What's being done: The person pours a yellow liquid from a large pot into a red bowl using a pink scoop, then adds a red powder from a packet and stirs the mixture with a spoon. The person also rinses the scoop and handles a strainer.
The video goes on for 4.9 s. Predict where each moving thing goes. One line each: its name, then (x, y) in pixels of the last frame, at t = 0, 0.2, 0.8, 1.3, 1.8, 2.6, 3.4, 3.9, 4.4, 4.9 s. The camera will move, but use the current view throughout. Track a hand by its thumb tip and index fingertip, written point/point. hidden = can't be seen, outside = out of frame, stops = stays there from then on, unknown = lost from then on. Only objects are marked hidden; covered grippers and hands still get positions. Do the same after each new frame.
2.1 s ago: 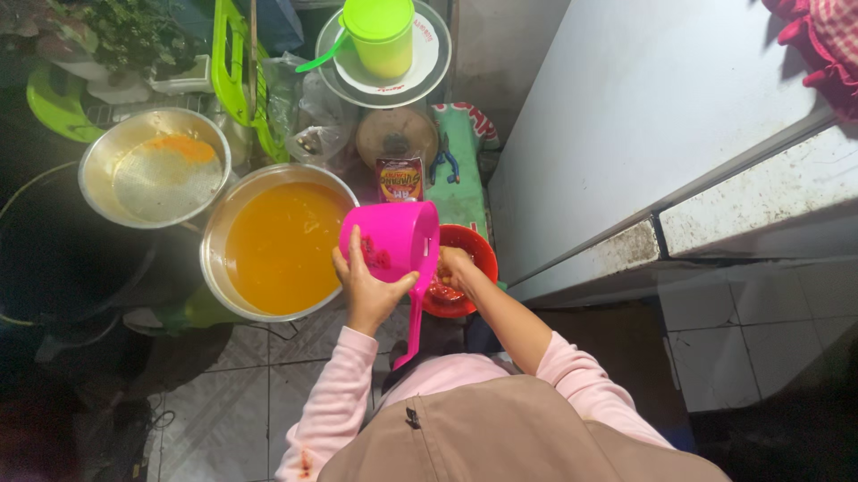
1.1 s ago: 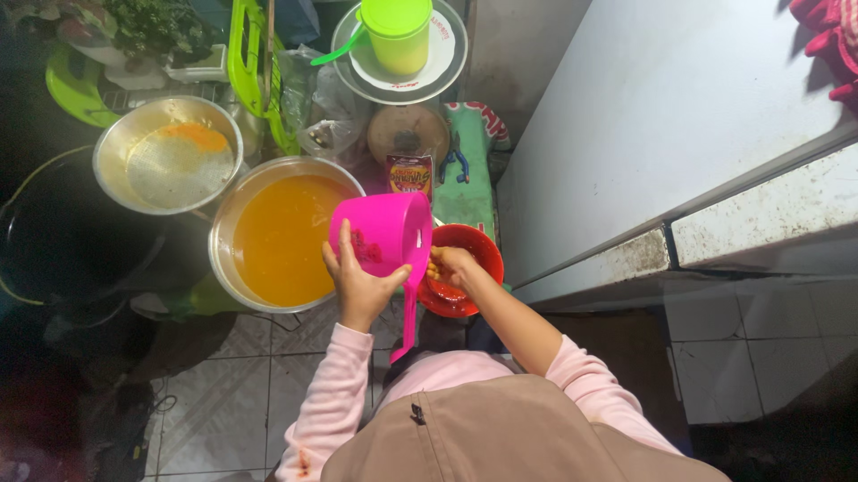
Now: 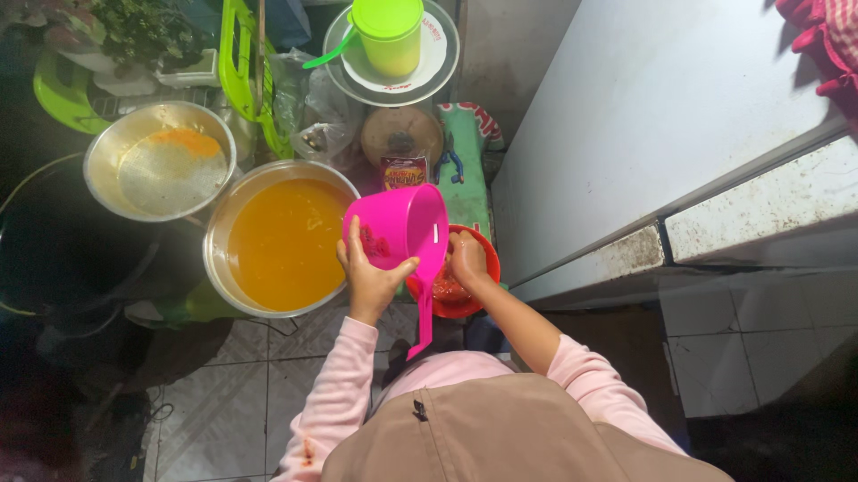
pink plastic scoop: (399, 230) (410, 228) (429, 223) (446, 228) (446, 228) (443, 219) (451, 228) (422, 230) (160, 288) outside
left hand: (415, 261)/(351, 217) (420, 258)/(360, 219) (420, 244)/(388, 228) (410, 251)/(414, 240) (430, 237)/(436, 236) (437, 239)/(443, 239) (455, 266)/(446, 259) (381, 259)/(390, 246) (146, 339)/(164, 311) outside
right hand: (445, 252)/(449, 245) (433, 263)/(437, 254) (482, 243)/(459, 264) (471, 288)/(475, 270) (476, 296)/(479, 282) (484, 291)/(476, 284) (486, 292)/(478, 279) (472, 290)/(466, 275) (232, 341)/(225, 327) (40, 322)/(38, 313)

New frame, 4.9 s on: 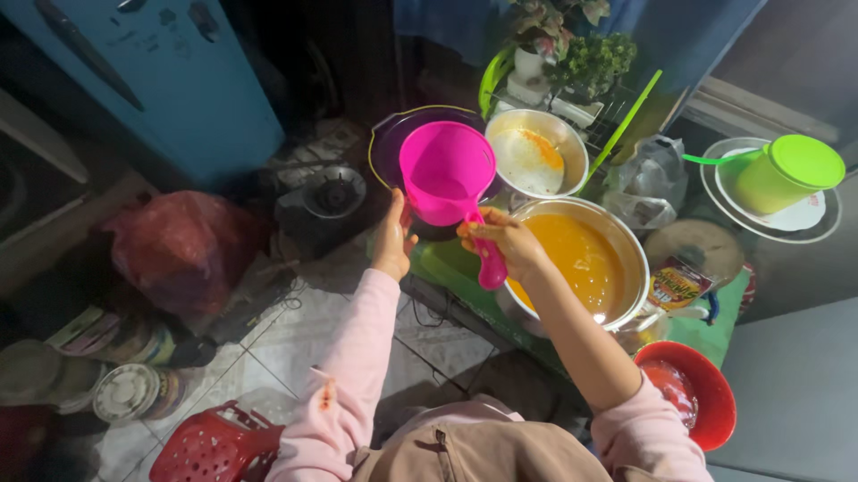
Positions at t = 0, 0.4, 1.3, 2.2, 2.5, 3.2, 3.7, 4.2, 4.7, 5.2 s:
pink plastic scoop: (448, 173) (445, 131) (450, 179) (457, 206) (445, 193) (447, 188) (440, 192) (437, 194) (422, 183) (454, 160)
metal bowl with orange residue: (536, 154) (536, 154) (536, 154) (518, 146) (475, 121) (435, 118) (454, 112) (473, 111) (459, 110) (418, 107)
left hand: (397, 194)/(407, 199) (389, 166)/(393, 171) (391, 154)/(370, 144) (476, 150)/(474, 154) (430, 117)/(423, 130) (388, 114)/(385, 128) (403, 96)/(401, 111) (419, 92)/(417, 106) (406, 92)/(405, 107) (365, 112)/(367, 127)
right hand: (472, 226)/(468, 217) (465, 169)/(463, 163) (451, 195)/(452, 202) (439, 208)/(441, 212) (452, 210)/(455, 215) (459, 211)/(461, 216) (460, 209)/(462, 210) (463, 209)/(464, 203) (448, 202)/(444, 200) (480, 197)/(477, 194)

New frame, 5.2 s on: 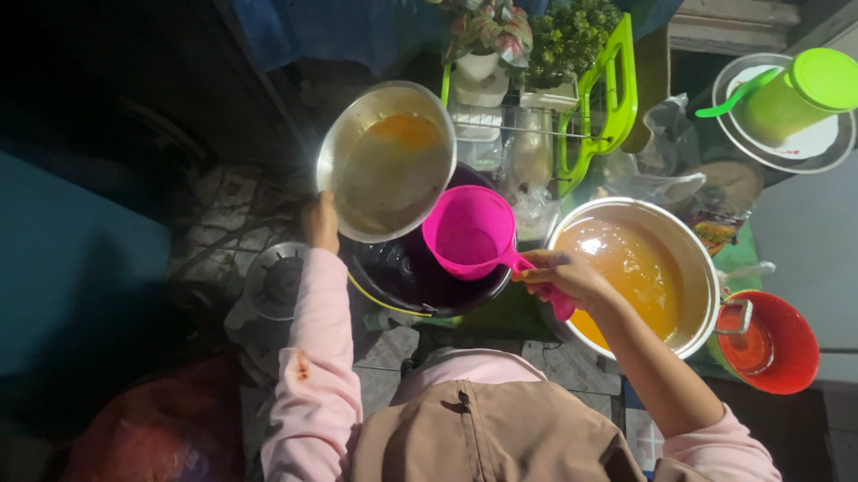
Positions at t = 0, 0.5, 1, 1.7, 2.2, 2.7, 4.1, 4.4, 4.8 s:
pink plastic scoop: (469, 233) (507, 236) (572, 263) (603, 243) (854, 304) outside outside outside outside
metal bowl with orange residue: (386, 162) (402, 180) (495, 157) (552, 160) (591, 170) stops
left hand: (325, 192)/(332, 204) (354, 214)/(359, 219) (436, 164)/(433, 178) (503, 160)/(481, 155) (787, 231)/(803, 172) outside outside outside outside
right hand: (524, 276)/(512, 264) (564, 297)/(552, 285) (617, 343)/(604, 328) (629, 329)/(619, 309) (830, 416)/(815, 383) outside outside outside outside

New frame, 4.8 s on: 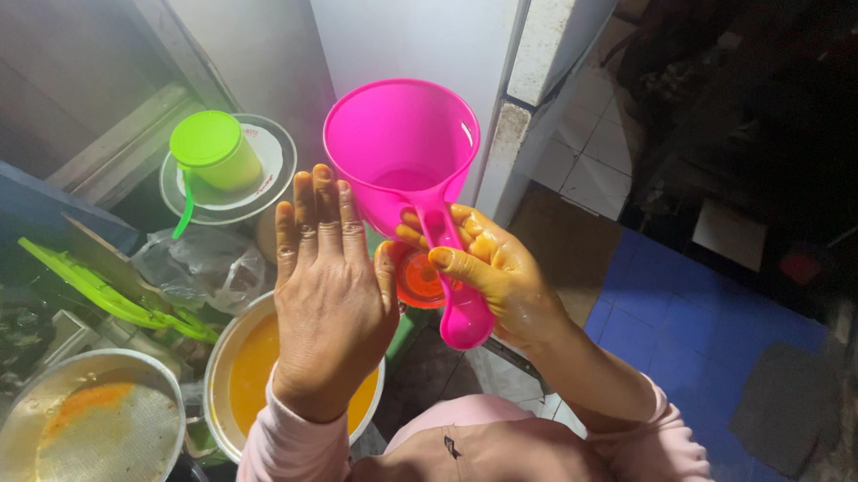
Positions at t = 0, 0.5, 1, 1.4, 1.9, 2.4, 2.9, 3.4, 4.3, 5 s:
pink plastic scoop: (401, 151) (392, 171) (435, 187) (463, 218) (468, 223) (458, 219) (454, 218) (451, 218) (423, 230) (409, 250)
left hand: (392, 245)/(338, 182) (373, 246)/(331, 189) (417, 225)/(384, 183) (428, 254)/(408, 236) (421, 271)/(423, 267) (421, 254)/(426, 258) (424, 252)/(422, 253) (415, 251)/(422, 251) (398, 260)/(404, 247) (435, 256)/(357, 253)
right hand: (440, 253)/(422, 209) (426, 272)/(416, 225) (478, 263)/(467, 230) (508, 269)/(490, 247) (508, 273)/(492, 251) (500, 272)/(484, 246) (498, 272)/(480, 247) (499, 271)/(479, 246) (488, 272)/(464, 253) (434, 243)/(431, 246)

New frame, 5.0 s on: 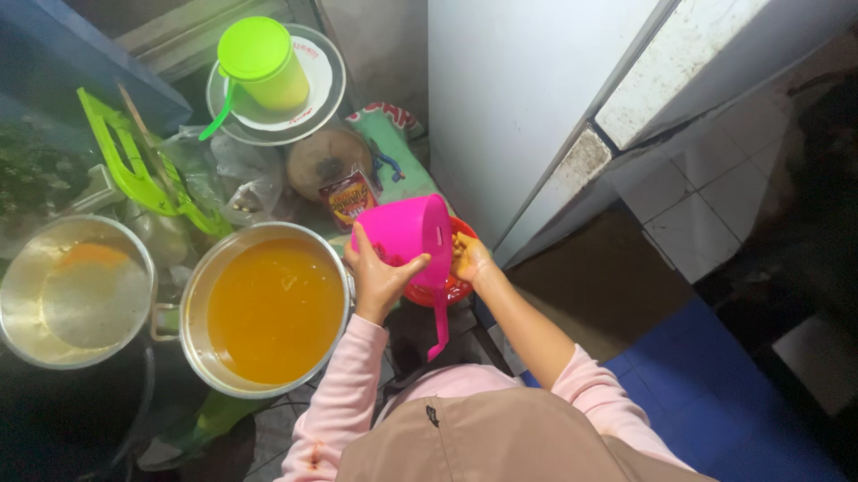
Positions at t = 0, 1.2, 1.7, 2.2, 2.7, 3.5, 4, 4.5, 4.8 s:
pink plastic scoop: (405, 240) (397, 244) (386, 243) (400, 229) (403, 238) (351, 258) (314, 274) (35, 435) outside
left hand: (428, 258)/(352, 219) (435, 276)/(353, 223) (438, 286)/(359, 224) (442, 272)/(375, 212) (447, 270)/(380, 213) (403, 259)/(313, 241) (318, 288)/(299, 279) (126, 407)/(120, 387) outside/(23, 467)
right hand: (456, 229)/(450, 231) (411, 238)/(395, 234) (400, 236)/(380, 224) (422, 242)/(410, 222) (420, 253)/(421, 228) (441, 258)/(439, 254) (420, 251)/(418, 252) (206, 392)/(193, 364) (87, 470)/(93, 439)

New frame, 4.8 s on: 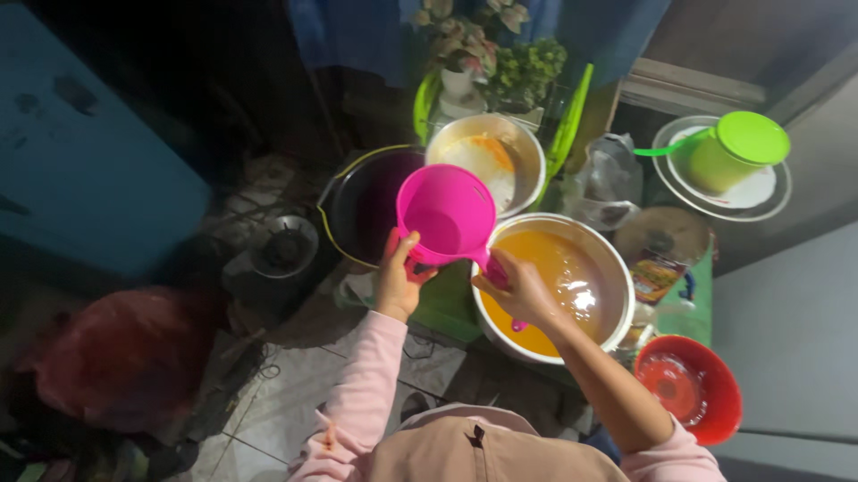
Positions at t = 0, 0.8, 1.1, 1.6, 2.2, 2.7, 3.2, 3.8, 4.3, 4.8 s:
pink plastic scoop: (445, 216) (383, 178) (380, 170) (385, 183) (389, 185) (387, 186) (398, 183) stops
left hand: (411, 238)/(400, 225) (355, 183)/(349, 183) (356, 171)/(351, 173) (364, 169)/(362, 174) (374, 174)/(372, 177) (384, 159)/(382, 152) (407, 162)/(410, 139) (438, 176)/(437, 148) (441, 228)/(433, 204) (448, 240)/(443, 217)
right hand: (474, 280)/(486, 267) (402, 206)/(413, 197) (393, 199)/(407, 192) (390, 203)/(403, 199) (392, 208)/(399, 209) (403, 194)/(403, 192) (409, 215)/(401, 196) (461, 226)/(461, 212) (504, 264)/(508, 253) (651, 278)/(661, 270)

